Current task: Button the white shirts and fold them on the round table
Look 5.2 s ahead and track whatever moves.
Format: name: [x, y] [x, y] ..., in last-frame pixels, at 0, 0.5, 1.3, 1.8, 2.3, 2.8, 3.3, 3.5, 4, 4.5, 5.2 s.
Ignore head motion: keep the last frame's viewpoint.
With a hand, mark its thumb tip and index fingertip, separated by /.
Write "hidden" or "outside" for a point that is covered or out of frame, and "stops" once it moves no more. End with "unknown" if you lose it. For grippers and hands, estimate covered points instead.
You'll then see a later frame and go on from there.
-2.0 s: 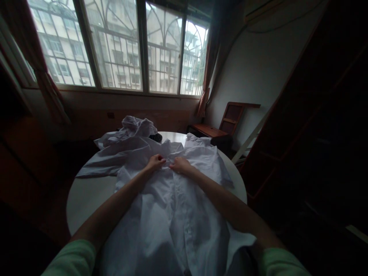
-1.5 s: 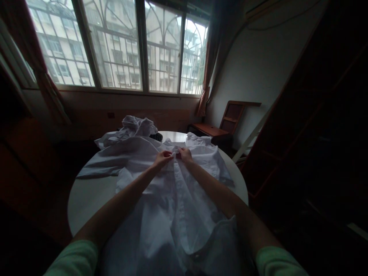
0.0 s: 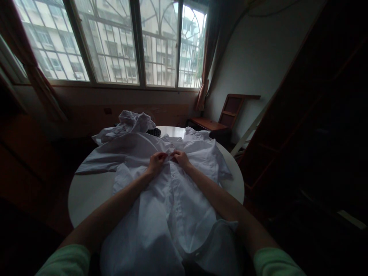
right hand: [173, 156]/[170, 157] [171, 161]/[172, 157] [168, 161]/[173, 157] [170, 159]/[175, 155] [170, 159]/[174, 155] [168, 161]/[172, 154] stops

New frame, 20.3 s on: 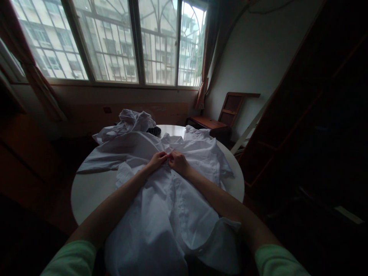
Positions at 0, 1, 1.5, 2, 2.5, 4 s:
left hand: [171, 156]/[167, 160] [169, 155]/[167, 158] [162, 149]/[162, 153] [157, 150]/[156, 151] [147, 154]/[146, 153] [152, 144]/[151, 145]
right hand: [171, 160]/[169, 160] [170, 161]/[168, 160] [172, 157]/[171, 157] [193, 150]/[194, 149] [194, 155]/[196, 155] [198, 143]/[197, 141]

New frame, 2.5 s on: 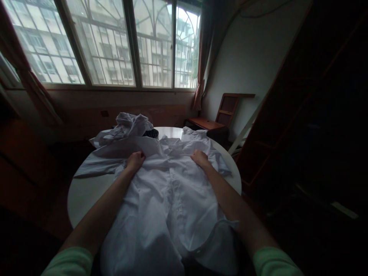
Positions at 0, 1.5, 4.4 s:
white button-up shirt: [170, 192] [170, 188] [177, 178]
left hand: [145, 156]/[144, 155] [149, 146]/[148, 147] [132, 141]/[126, 143]
right hand: [192, 156]/[193, 156] [194, 144]/[194, 142] [213, 145]/[217, 146]

